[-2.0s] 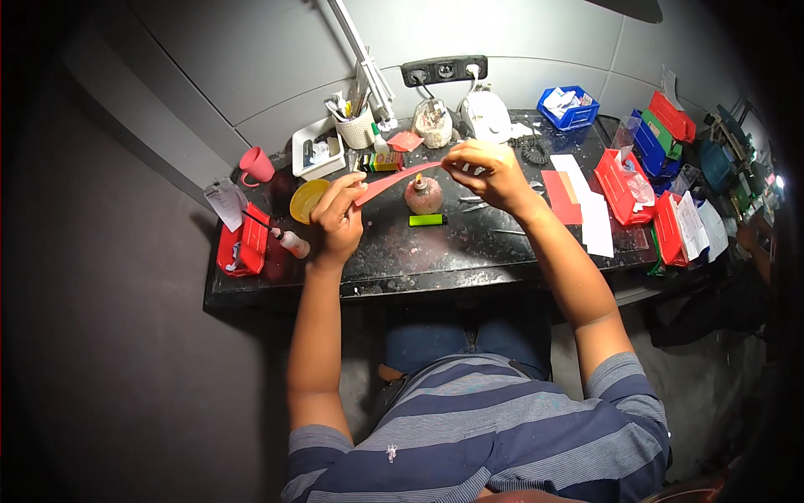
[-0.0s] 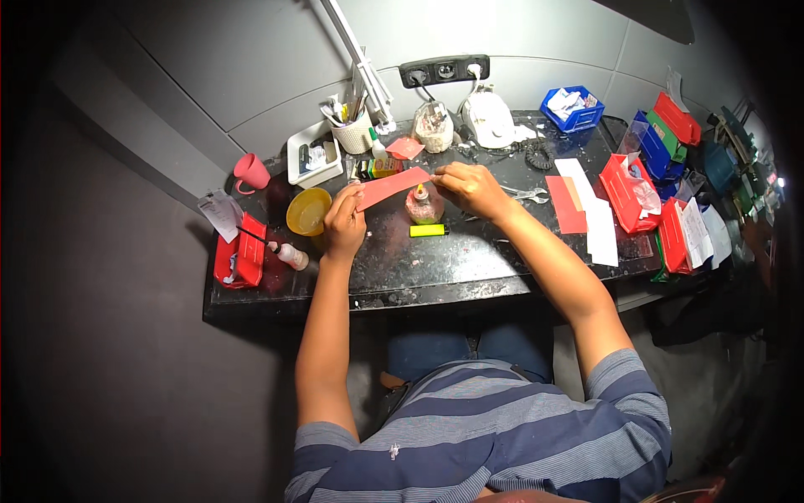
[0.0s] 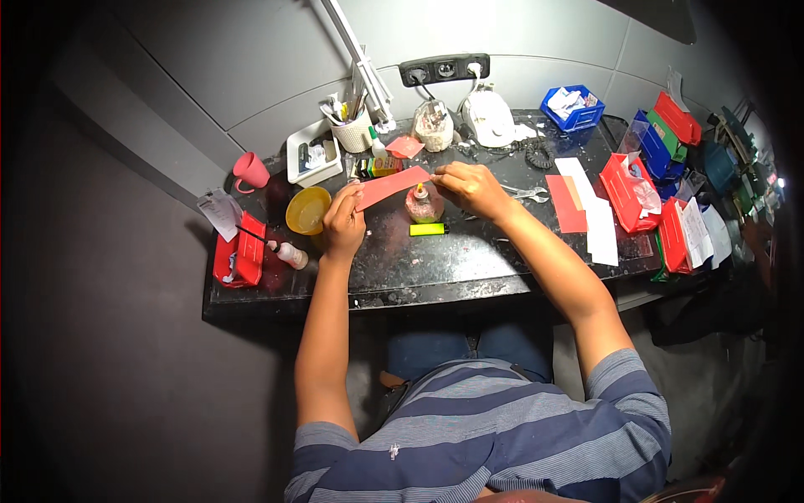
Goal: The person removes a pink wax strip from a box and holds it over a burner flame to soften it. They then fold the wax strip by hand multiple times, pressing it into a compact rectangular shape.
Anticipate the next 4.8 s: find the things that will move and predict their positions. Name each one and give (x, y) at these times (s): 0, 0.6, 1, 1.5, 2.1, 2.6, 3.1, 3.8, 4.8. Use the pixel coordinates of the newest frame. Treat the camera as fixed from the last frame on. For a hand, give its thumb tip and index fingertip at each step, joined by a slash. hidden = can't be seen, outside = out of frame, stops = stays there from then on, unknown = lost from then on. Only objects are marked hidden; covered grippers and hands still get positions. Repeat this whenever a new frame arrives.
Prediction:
pink wax sheet: (392, 185) (411, 178) (417, 212) (402, 189) (413, 177) (409, 251) (465, 260) (481, 256) (483, 236)
left hand: (357, 198)/(360, 194) (373, 189)/(377, 183) (382, 216)/(377, 211) (368, 188)/(370, 203) (379, 176)/(380, 187) (385, 256)/(385, 259) (451, 294)/(453, 300) (467, 307)/(455, 305) (472, 270)/(471, 265)
right hand: (438, 189)/(438, 181) (456, 182)/(456, 176) (462, 185)/(463, 186) (435, 167)/(435, 170) (446, 156)/(444, 159) (452, 235)/(462, 213) (476, 244)/(479, 223) (486, 305)/(488, 292) (495, 276)/(496, 269)

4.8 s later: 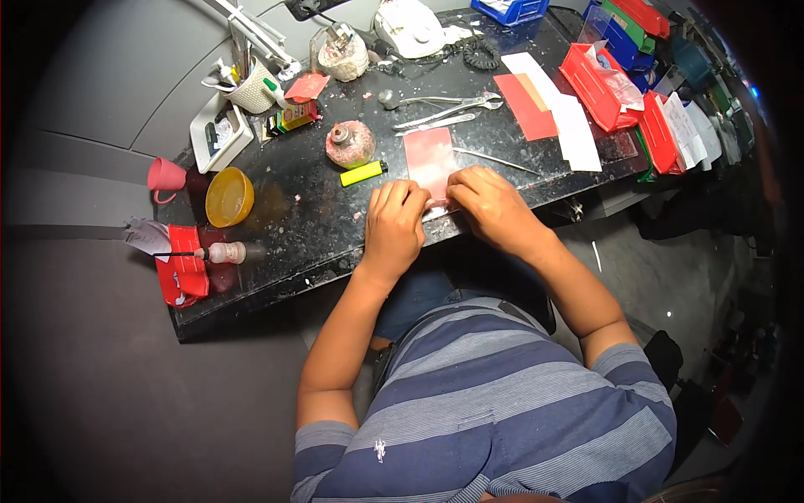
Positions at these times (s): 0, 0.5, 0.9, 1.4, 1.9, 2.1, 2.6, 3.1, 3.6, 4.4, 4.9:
pink wax sheet: (431, 165) (430, 165) (431, 164) (431, 166) (431, 165) (430, 165) (432, 165) (431, 165) (430, 165) (445, 180) (445, 177)
left hand: (428, 207)/(425, 202) (426, 207)/(424, 205) (426, 200)/(423, 197) (435, 203)/(422, 200) (431, 204)/(418, 200) (433, 203)/(416, 199) (429, 203)/(407, 193) (419, 203)/(401, 197) (438, 242)/(428, 199) (437, 228)/(431, 205) (438, 221)/(435, 213)
right hand: (457, 209)/(456, 201) (452, 205)/(459, 200) (452, 201)/(463, 197) (445, 200)/(459, 192) (443, 204)/(458, 192) (444, 203)/(459, 192) (446, 202)/(472, 192) (454, 204)/(483, 194) (443, 248)/(437, 199) (461, 225)/(468, 214) (458, 221)/(466, 212)

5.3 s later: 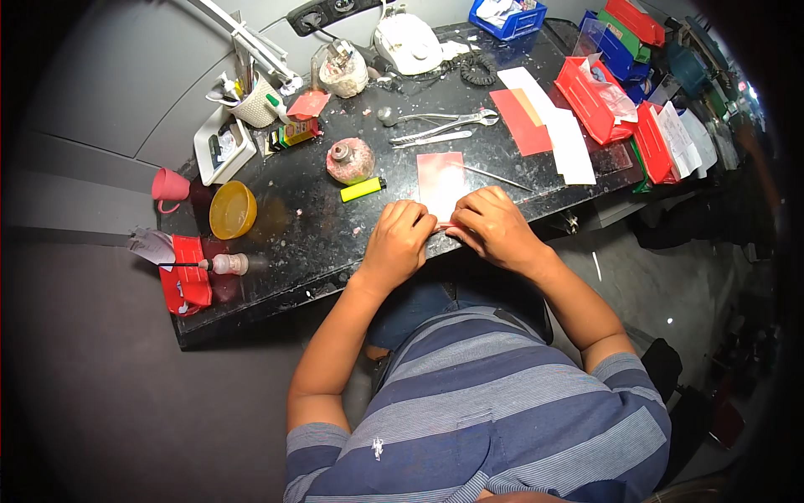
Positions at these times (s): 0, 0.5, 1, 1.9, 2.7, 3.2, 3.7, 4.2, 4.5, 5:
pink wax sheet: (442, 189) (442, 186) (441, 187) (441, 187) (442, 188) (442, 183) (442, 182) (442, 182) (443, 183) (448, 212)
left hand: (432, 229)/(430, 225) (432, 221)/(435, 215) (423, 230)/(441, 217) (428, 230)/(431, 216) (434, 228)/(437, 220) (422, 213)/(430, 209) (434, 229)/(442, 212) (421, 227)/(429, 205) (426, 221)/(429, 203) (427, 197)/(434, 183)
right hand: (452, 230)/(461, 223) (451, 224)/(456, 216) (454, 230)/(454, 218) (470, 243)/(458, 214) (458, 223)/(460, 218) (464, 212)/(462, 210) (458, 235)/(442, 212) (475, 234)/(461, 205) (467, 217)/(464, 207) (476, 191)/(476, 183)

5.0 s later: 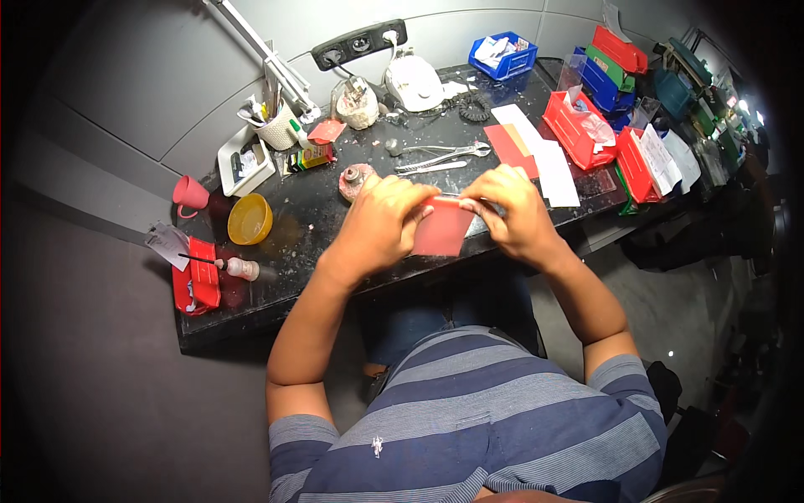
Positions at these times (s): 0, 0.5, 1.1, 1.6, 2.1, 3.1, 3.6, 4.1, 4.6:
pink wax sheet: (442, 226) (440, 239) (440, 245) (439, 245) (432, 244) (442, 242) (447, 229) (445, 224) (441, 224)
left hand: (424, 214)/(430, 201) (427, 219)/(428, 212) (427, 229)/(431, 221) (420, 228)/(431, 219) (423, 239)/(430, 218) (430, 224)/(431, 215) (432, 219)/(439, 212) (437, 250)/(443, 240) (440, 251)/(439, 242)
right hand: (466, 209)/(467, 202) (450, 220)/(450, 213) (450, 228)/(452, 221) (451, 225)/(453, 220) (438, 242)/(440, 216) (450, 223)/(455, 212) (459, 223)/(450, 211) (454, 251)/(458, 239) (454, 245)/(456, 237)

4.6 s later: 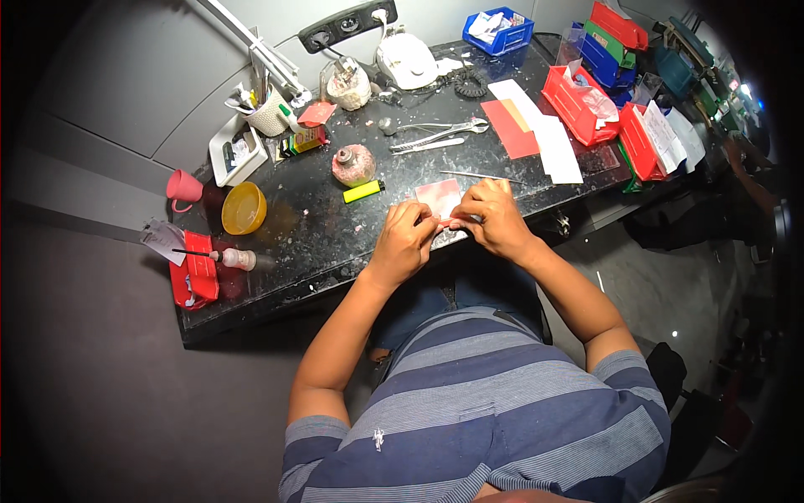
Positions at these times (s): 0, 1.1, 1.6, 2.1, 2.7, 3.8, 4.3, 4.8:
left hand: (440, 231)/(438, 222) (437, 227)/(437, 224) (432, 231)/(434, 216) (425, 211)/(430, 200) (433, 188)/(430, 186) (431, 203)/(433, 196) (428, 208)/(424, 198) (435, 224)/(429, 192)
right hand: (453, 224)/(456, 216) (453, 230)/(444, 215) (466, 227)/(458, 211) (466, 208)/(458, 196) (447, 188)/(451, 186) (454, 198)/(456, 188) (456, 196)/(456, 190) (453, 217)/(444, 185)

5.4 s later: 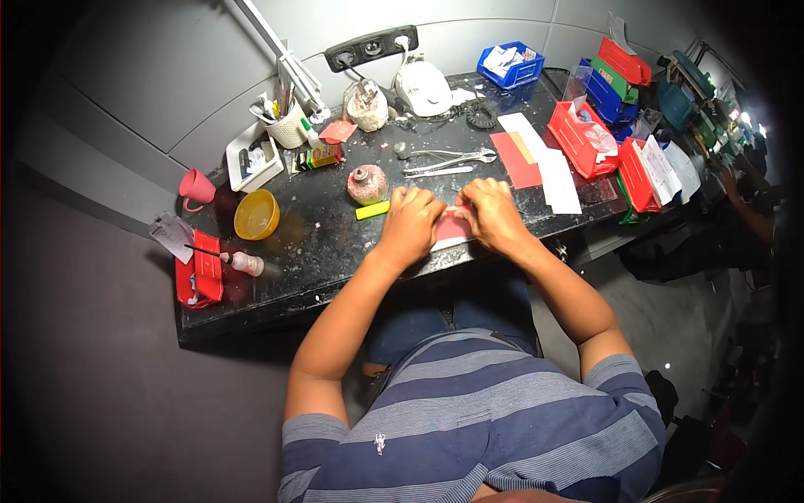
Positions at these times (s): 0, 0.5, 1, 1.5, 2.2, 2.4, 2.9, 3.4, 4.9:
left hand: (441, 214)/(443, 203) (444, 239)/(446, 233) (441, 230)/(446, 223) (439, 232)/(444, 219) (426, 242)/(438, 225) (437, 236)/(442, 221) (443, 220)/(444, 215) (436, 231)/(449, 220) (447, 218)/(449, 211)
right hand: (458, 215)/(462, 204) (463, 235)/(466, 229) (459, 229)/(465, 223) (461, 230)/(465, 223) (465, 245)/(459, 222) (467, 228)/(461, 220) (458, 222)/(460, 217) (461, 230)/(462, 221) (473, 220)/(467, 211)

